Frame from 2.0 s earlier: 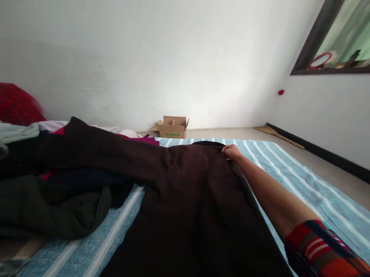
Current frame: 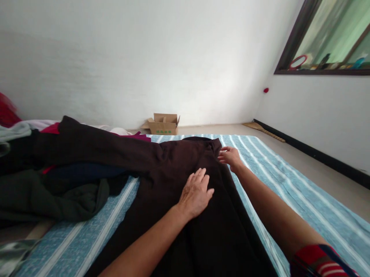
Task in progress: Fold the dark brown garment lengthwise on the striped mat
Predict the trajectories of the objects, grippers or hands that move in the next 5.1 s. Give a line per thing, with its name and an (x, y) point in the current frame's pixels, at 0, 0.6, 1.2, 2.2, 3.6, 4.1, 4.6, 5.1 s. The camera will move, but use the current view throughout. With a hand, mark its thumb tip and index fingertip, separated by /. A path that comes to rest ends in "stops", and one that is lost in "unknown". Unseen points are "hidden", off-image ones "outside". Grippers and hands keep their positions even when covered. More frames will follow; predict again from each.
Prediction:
dark brown garment: (182, 192) (183, 200) (181, 194) (178, 194) (184, 187) stops
left hand: (211, 189)/(211, 177) (194, 178)/(194, 183) (206, 176)/(204, 176) (193, 183)/(195, 178) (207, 148)/(207, 150) (206, 146)/(206, 144) (217, 150)/(216, 146) (222, 149)/(220, 144)
right hand: (219, 153)/(220, 151) (210, 172)/(208, 166) (214, 174)/(213, 169) (215, 172)/(214, 170) (213, 173)/(210, 168) stops

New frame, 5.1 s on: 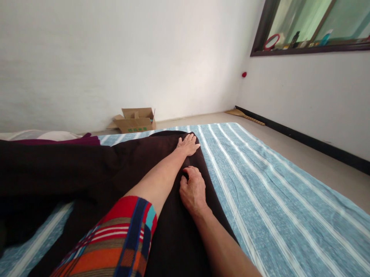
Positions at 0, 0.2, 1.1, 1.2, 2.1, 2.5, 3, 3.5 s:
dark brown garment: (147, 202) (148, 204) (138, 221) (130, 229) (142, 249) (141, 252) (146, 251) (146, 251)
left hand: (199, 144)/(197, 138) (199, 143)/(196, 136) (192, 155)/(188, 150) (188, 171)/(186, 164) outside/(183, 269) outside outside outside
right hand: (185, 178)/(181, 169) (185, 179)/(181, 170) (188, 180)/(185, 173) (187, 181)/(185, 174) (183, 184)/(185, 176) (180, 184)/(186, 176) (181, 183)/(186, 172) (163, 232)/(169, 202)

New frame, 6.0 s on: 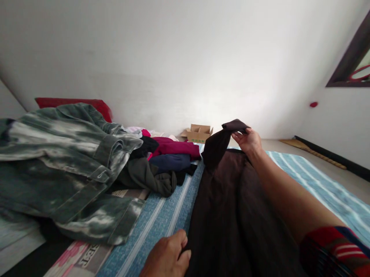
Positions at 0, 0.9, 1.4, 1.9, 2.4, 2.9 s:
dark brown garment: (231, 202) (256, 214) (259, 215) (263, 219) (264, 220) (264, 222)
right hand: (244, 130)/(245, 126) (292, 136)/(292, 135) (302, 135)/(301, 135) (312, 139)/(312, 139) (316, 141)/(316, 139) unknown

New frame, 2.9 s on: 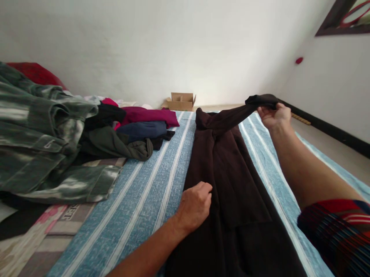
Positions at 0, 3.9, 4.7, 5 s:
dark brown garment: (224, 169) (231, 162) (219, 162) (219, 161)
left hand: (209, 194)/(212, 195) (207, 148)/(204, 142) (199, 128)/(198, 123) (201, 128)/(199, 123)

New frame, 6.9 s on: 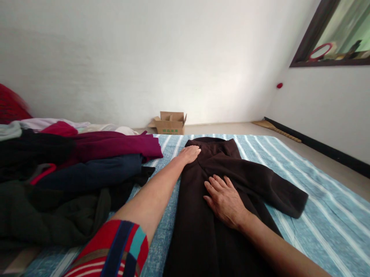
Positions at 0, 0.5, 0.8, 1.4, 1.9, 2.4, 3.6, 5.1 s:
dark brown garment: (214, 195) (214, 195) (214, 195) (214, 195) (214, 195) (214, 195) (214, 195) (206, 191)
left hand: (199, 151)/(200, 151) (200, 152)/(200, 148) (197, 152)/(198, 147) (202, 225)/(198, 203) (211, 243)/(204, 216) (214, 265)/(207, 229) unknown
right hand: (206, 195)/(203, 183) (205, 195)/(202, 183) (205, 196)/(202, 184) (207, 209)/(205, 193) outside unknown

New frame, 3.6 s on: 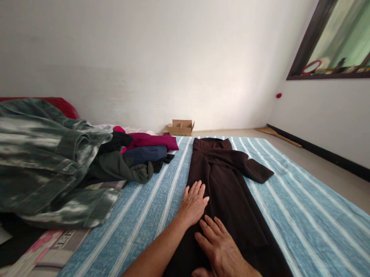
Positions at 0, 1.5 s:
dark brown garment: (219, 186) (209, 183)

